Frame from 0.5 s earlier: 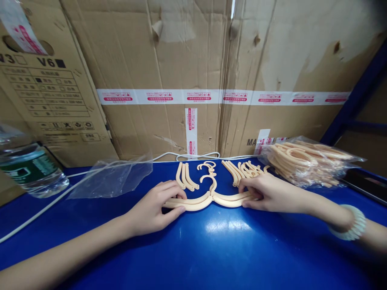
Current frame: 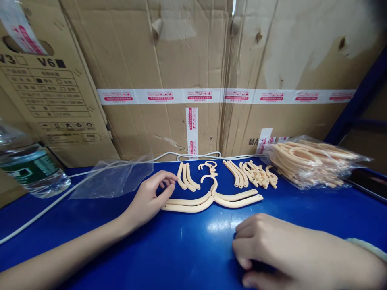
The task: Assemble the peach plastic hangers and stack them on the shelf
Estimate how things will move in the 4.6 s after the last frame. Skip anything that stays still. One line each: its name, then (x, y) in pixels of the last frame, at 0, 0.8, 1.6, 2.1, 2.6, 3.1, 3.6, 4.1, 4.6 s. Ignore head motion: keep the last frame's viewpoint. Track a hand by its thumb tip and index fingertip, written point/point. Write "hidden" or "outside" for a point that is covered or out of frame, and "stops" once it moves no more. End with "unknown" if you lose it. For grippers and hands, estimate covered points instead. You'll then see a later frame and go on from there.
peach curved hanger arm: (180, 176) (180, 176) (180, 176) (180, 176) (178, 177) (174, 179) (185, 180) (187, 194) (209, 201)
peach hanger hook: (212, 164) (212, 164) (212, 164) (212, 164) (211, 163) (215, 154) (211, 185) (212, 188) (215, 182)
left hand: (175, 183)/(179, 183) (173, 183)/(177, 184) (170, 182)/(175, 184) (174, 181)/(180, 179) (171, 182)/(183, 182) (173, 182)/(178, 189) (186, 194)/(195, 203) (193, 207)/(185, 167) (205, 214)/(203, 190)
right hand: (251, 287)/(252, 277) (248, 286)/(255, 287) (253, 278)/(252, 285) (234, 205)/(231, 206) (216, 170)/(208, 169) (217, 157)/(217, 158) (213, 211)/(210, 204) (217, 204)/(215, 206) (217, 207)/(215, 201)

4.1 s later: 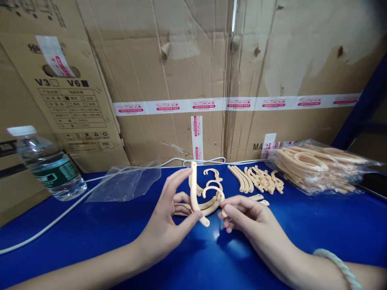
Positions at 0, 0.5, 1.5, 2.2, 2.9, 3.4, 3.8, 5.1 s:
peach curved hanger arm: (194, 197) (215, 205) (190, 221) (194, 231) (196, 214) (192, 211) (186, 206) (188, 206)
peach hanger hook: (218, 192) (220, 187) (223, 190) (226, 195) (222, 204) (212, 200) (208, 196) (197, 206)
peach curved hanger arm: (239, 177) (239, 177) (239, 177) (239, 177) (239, 177) (239, 178) (240, 177) (231, 200)
left hand: (199, 211)/(192, 173) (212, 217)/(209, 195) (207, 224)/(212, 230) (216, 235)/(218, 242) (222, 241)/(214, 216) (217, 236)/(208, 220) (215, 226)/(210, 222) (216, 230)/(202, 214)
right hand: (222, 208)/(221, 210) (222, 211)/(221, 205) (221, 209)/(223, 215) (219, 218)/(228, 222) (213, 232)/(216, 225) (238, 183)/(237, 183) (237, 180)/(236, 183) (219, 228)/(218, 209)

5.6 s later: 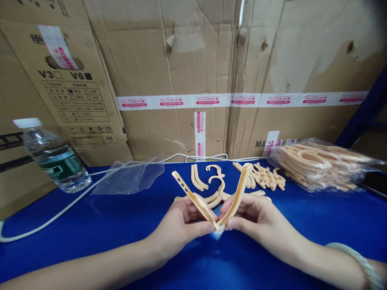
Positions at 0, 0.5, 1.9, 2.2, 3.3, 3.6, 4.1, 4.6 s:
peach curved hanger arm: (195, 200) (194, 203) (199, 207) (201, 215) stops
peach hanger hook: (204, 205) (208, 204) (224, 179) (226, 180) (228, 185) stops
peach curved hanger arm: (238, 198) (241, 202) (247, 204) (244, 205) (245, 209) (245, 210) (246, 209) (248, 212)
left hand: (222, 228)/(211, 215) (221, 228)/(207, 216) (183, 201)/(181, 198) (183, 217)/(185, 216) (179, 210)/(178, 210) (183, 208)/(179, 213) (185, 209)/(180, 218) (180, 197)/(180, 203)
right hand: (221, 224)/(221, 215) (220, 230)/(222, 221) (260, 198)/(261, 197) (260, 202)/(260, 201) (264, 207)/(267, 204) (259, 207)/(269, 203) (259, 205)/(270, 202) (253, 161)/(270, 179)

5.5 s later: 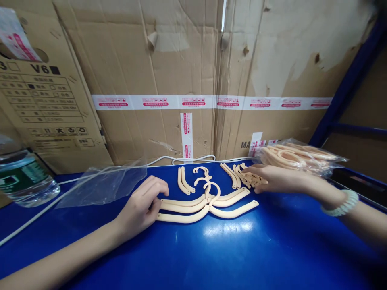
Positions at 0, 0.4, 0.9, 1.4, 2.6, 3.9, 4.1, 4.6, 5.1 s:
peach curved hanger arm: (180, 182) (180, 182) (180, 182) (180, 182) (178, 184) (187, 202) (184, 199) (182, 217) (185, 231)
peach hanger hook: (206, 173) (206, 173) (206, 173) (206, 173) (212, 162) (214, 184) (216, 178) (226, 180) (222, 187)
left hand: (155, 194)/(167, 198) (157, 193)/(168, 199) (155, 193)/(167, 199) (158, 186)/(167, 190) (175, 188)/(183, 189) (196, 206)/(186, 200) (195, 210)/(179, 182) (197, 215)/(188, 220) (200, 224)/(194, 237)
right hand: (258, 190)/(241, 172) (254, 186)/(237, 175) (245, 170)/(237, 165) (225, 171)/(219, 169) (217, 169)/(213, 167) (220, 208)/(222, 200) (221, 205)/(219, 181) (221, 205)/(220, 208) (218, 215)/(220, 213)

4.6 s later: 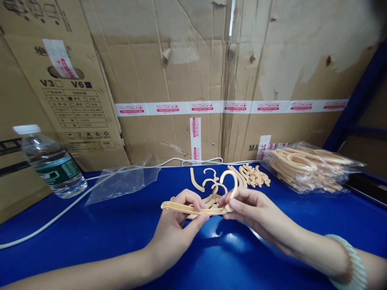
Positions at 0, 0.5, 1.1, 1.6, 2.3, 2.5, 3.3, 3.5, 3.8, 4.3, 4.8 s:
peach curved hanger arm: (193, 210) (196, 222) (197, 220) (194, 210) (188, 201) (186, 201) (185, 203) (185, 205) (187, 210) (186, 213) (190, 208)
peach hanger hook: (233, 180) (229, 186) (234, 193) (231, 201) (225, 192) (222, 189) (201, 201) (199, 206) (202, 211) (203, 217) (203, 216)
peach curved hanger arm: (239, 177) (239, 177) (239, 177) (239, 177) (238, 175) (241, 176) (230, 179) (228, 184) (233, 191) (233, 196) (237, 207)
left hand: (206, 211)/(198, 214) (209, 218)/(204, 228) (214, 223)/(203, 225) (226, 235)/(216, 215) (222, 220)/(212, 215) (221, 219)/(213, 210) (221, 223)/(209, 215) (222, 225)/(212, 219) (224, 231)/(216, 224) (223, 235)/(214, 229) (221, 237)/(210, 227)
right hand: (229, 201)/(227, 205) (226, 211)/(227, 210) (224, 215)/(232, 215) (218, 233)/(224, 226) (237, 186)/(236, 190) (240, 173)/(236, 176) (231, 202)/(224, 179) (226, 212)/(223, 205) (223, 220)/(219, 208) (223, 226)/(219, 218) (219, 234)/(217, 224)

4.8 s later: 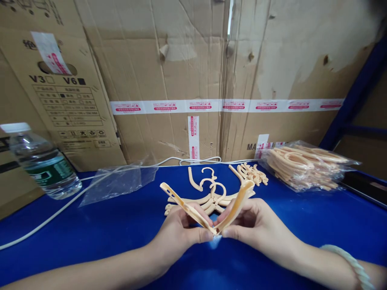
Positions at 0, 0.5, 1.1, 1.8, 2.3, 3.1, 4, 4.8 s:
peach curved hanger arm: (187, 209) (186, 206) (174, 180) (191, 218) (192, 221) (191, 212) stops
peach hanger hook: (201, 217) (202, 209) (201, 165) (215, 187) (217, 184) (213, 181) (215, 185) (215, 185)
peach curved hanger arm: (236, 208) (234, 205) (232, 189) (240, 217) (240, 218) (238, 207) (241, 215) (241, 215)
left hand: (220, 238)/(209, 227) (220, 233)/(208, 222) (197, 187)/(192, 186) (170, 215)/(171, 219) (170, 220)/(172, 223) (172, 207)/(171, 214) outside unknown
right hand: (218, 235)/(216, 224) (217, 236)/(225, 229) (235, 190)/(238, 187) (251, 220)/(252, 215) (257, 221)/(255, 221) (254, 203)/(254, 206) outside outside

